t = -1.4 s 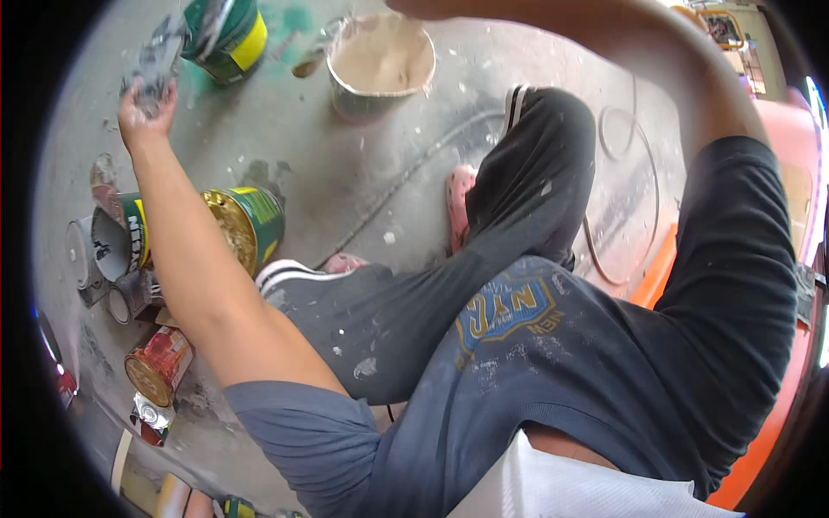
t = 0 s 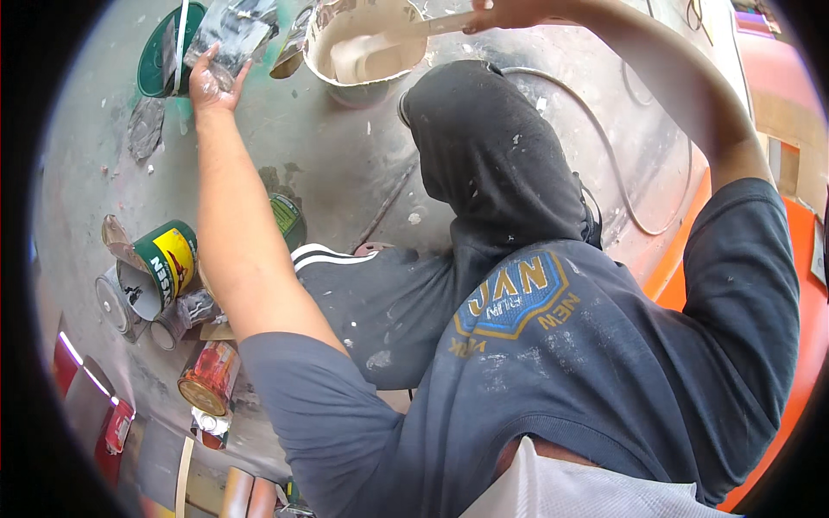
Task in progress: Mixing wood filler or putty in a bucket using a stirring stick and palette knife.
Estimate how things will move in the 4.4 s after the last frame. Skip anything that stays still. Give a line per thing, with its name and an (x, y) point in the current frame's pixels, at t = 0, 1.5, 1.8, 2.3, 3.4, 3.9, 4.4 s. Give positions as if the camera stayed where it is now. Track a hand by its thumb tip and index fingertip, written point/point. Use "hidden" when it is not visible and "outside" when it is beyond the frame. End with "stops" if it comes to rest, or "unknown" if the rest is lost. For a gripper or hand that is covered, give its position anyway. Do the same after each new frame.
pair of flat metal putty scrapers: (233, 32) (192, 46) (174, 76) (163, 59) (151, 55) (149, 62) (160, 68)
wooden stirring stick: (412, 32) (383, 38) (330, 53) (393, 39) (346, 28) (380, 36) (365, 41)
left hand: (215, 45)/(220, 37) (172, 8)/outside (157, 19)/(170, 2) (151, 27)/(159, 5) (126, 54)/(137, 35) (131, 44)/(141, 21) (138, 53)/(149, 33)
right hand: (469, 27)/(500, 14) outside outside (420, 4)/outside outside outside outside

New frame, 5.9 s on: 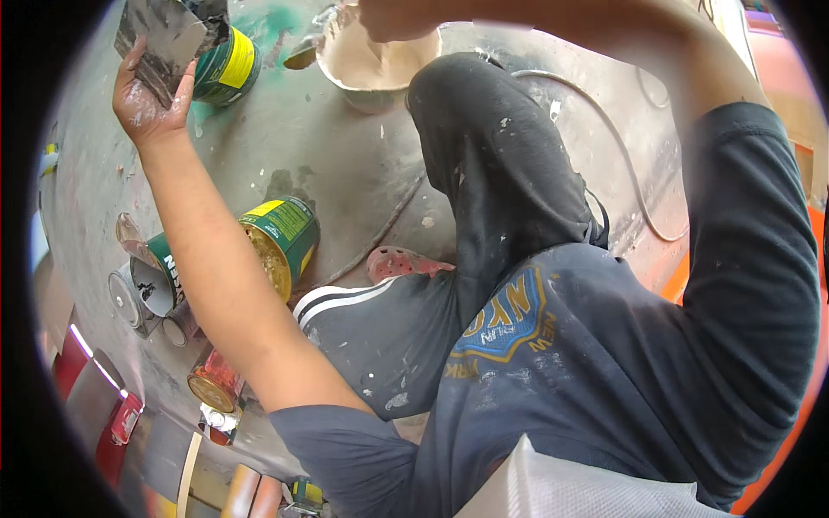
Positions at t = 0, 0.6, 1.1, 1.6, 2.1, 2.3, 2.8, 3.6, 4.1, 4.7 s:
pair of flat metal putty scrapers: (168, 36) (192, 28) (194, 27) (203, 46) (185, 68) (193, 58) (201, 27) (195, 35) (190, 52) (207, 48)
wooden stirring stick: (386, 49) (387, 43) (371, 38) (361, 45) (411, 36) (423, 39) (435, 39) (370, 38) (376, 47) (368, 35)
left hand: (137, 40)/(149, 21) (161, 31)/(169, 17) (183, 18)/(190, 5) (191, 16)/(199, 5) (162, 29)/outside (179, 24)/(186, 9) (181, 39)/(186, 26) (176, 38)/(185, 28) (185, 33)/(196, 23) (186, 25)/(199, 17)
right hand: (402, 19)/(398, 11) (409, 14)/(417, 4) outside outside outside (461, 18)/outside (499, 23)/(510, 12) outside outside outside

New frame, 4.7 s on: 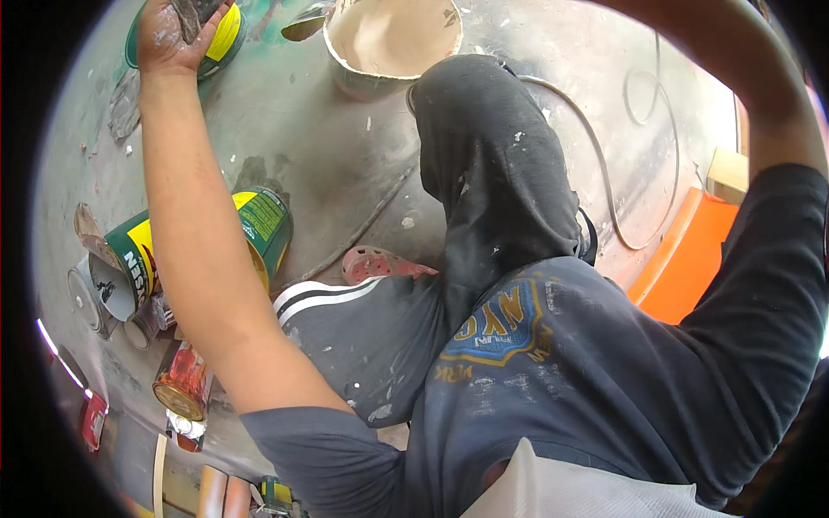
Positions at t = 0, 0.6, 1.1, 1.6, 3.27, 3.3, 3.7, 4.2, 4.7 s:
pair of flat metal putty scrapers: (192, 16) (165, 41) (185, 6) (126, 92) (357, 6) (360, 2) outside (389, 37) (227, 88)
wooden stirring stick: (376, 23) (417, 37) (486, 10) (354, 12) (491, 11) (499, 10) outside (455, 2) (453, 0)
open bucket of beige putty: (391, 45) (391, 45) (391, 45) (391, 45) (484, 22) (489, 19) (502, 7) (451, 12) (494, 9)
left hand: outside (150, 15)/(165, 6) (156, 20)/(165, 12) (100, 122)/(109, 102) (355, 9)/outside (352, 8)/outside (314, 8)/outside (391, 59)/(402, 31) (243, 101)/(239, 77)
right hand: outside (456, 16)/outside outside outside outside outside outside outside outside

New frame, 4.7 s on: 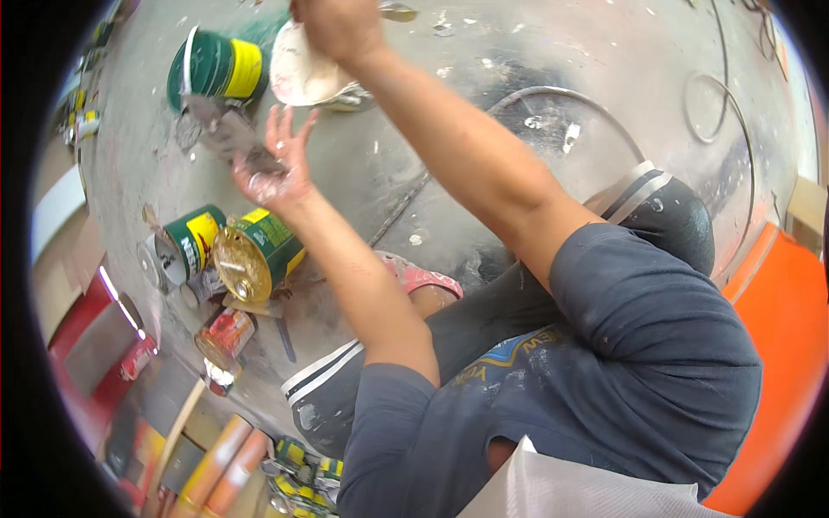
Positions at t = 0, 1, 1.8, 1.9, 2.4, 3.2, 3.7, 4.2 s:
pair of flat metal putty scrapers: (233, 133) (269, 121) (269, 108) (270, 109) (275, 110) (288, 100) (183, 98) hidden
wooden stirring stick: (387, 28) (318, 51) (350, 46) (355, 46) (332, 61) (356, 38) (310, 51) (339, 49)
open bucket of beige putty: (321, 67) (329, 67) (344, 68) (344, 70) (350, 72) (354, 62) stops
left hand: (236, 149)/(250, 117) (265, 141)/(292, 116) (264, 131)/(285, 112) (265, 131)/(287, 111) (270, 132)/(285, 106) (283, 123)/(290, 95) (171, 89)/(185, 68) (84, 99)/(101, 63)

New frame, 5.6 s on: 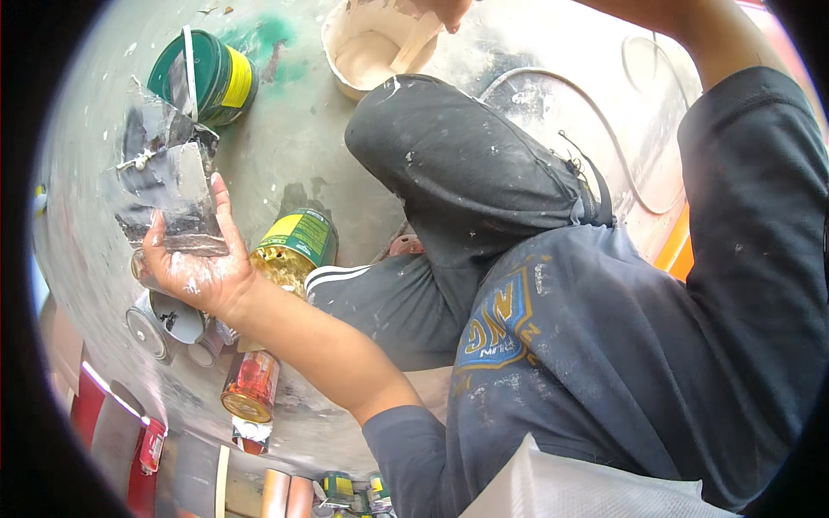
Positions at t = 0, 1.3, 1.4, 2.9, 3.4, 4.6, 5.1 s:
pair of flat metal putty scrapers: (162, 175) (166, 147) (165, 149) (170, 126) (181, 114) (168, 137) (150, 145)
wooden stirring stick: (418, 39) (379, 26) (375, 26) hidden (415, 28) (430, 35) outside
left hand: (153, 213)/(157, 191) (150, 199)/(141, 168) (150, 198)/(142, 167) (147, 166)/(146, 140) (153, 149)/(154, 128) (144, 159)/(147, 139) (132, 205)/(130, 178)
right hand: (328, 60)/(327, 37) (405, 2)/outside (405, 4)/outside (403, 11)/outside (477, 14)/outside (478, 5)/outside (358, 50)/(354, 51)

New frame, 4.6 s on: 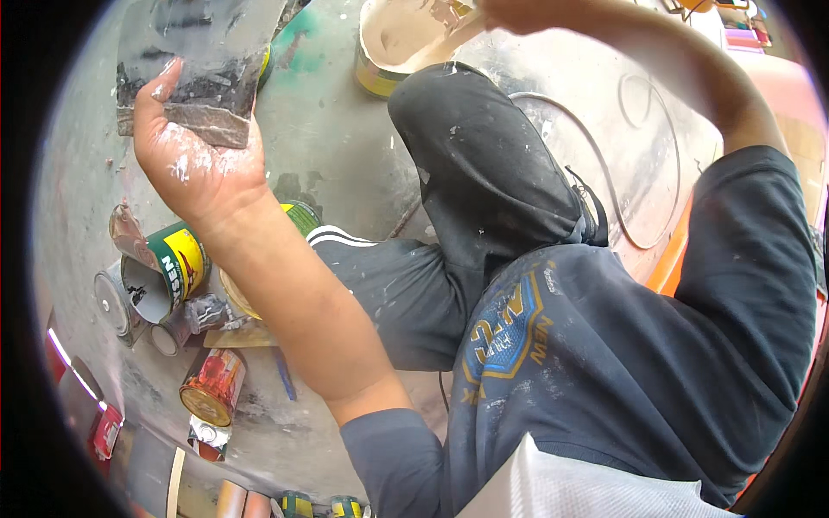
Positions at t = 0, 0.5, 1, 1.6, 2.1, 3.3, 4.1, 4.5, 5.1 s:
pair of flat metal putty scrapers: (194, 54) (169, 66) (168, 57) (159, 58) (146, 74) (195, 25) (193, 22) (218, 12) (206, 8)
wooden stirring stick: (451, 39) outside outside outside outside hidden (448, 37) (453, 39) (426, 28)
left hand: (167, 63)/(172, 54) (132, 119)/(136, 100) (139, 104)/(147, 85) (126, 111)/(131, 92) (124, 115)/(132, 96) (172, 35)/(169, 37) (171, 39)/(167, 41) (186, 32)/(186, 31) (178, 33)/(179, 27)
right hand: (499, 17)/(511, 10) (388, 33)/(383, 34) unknown

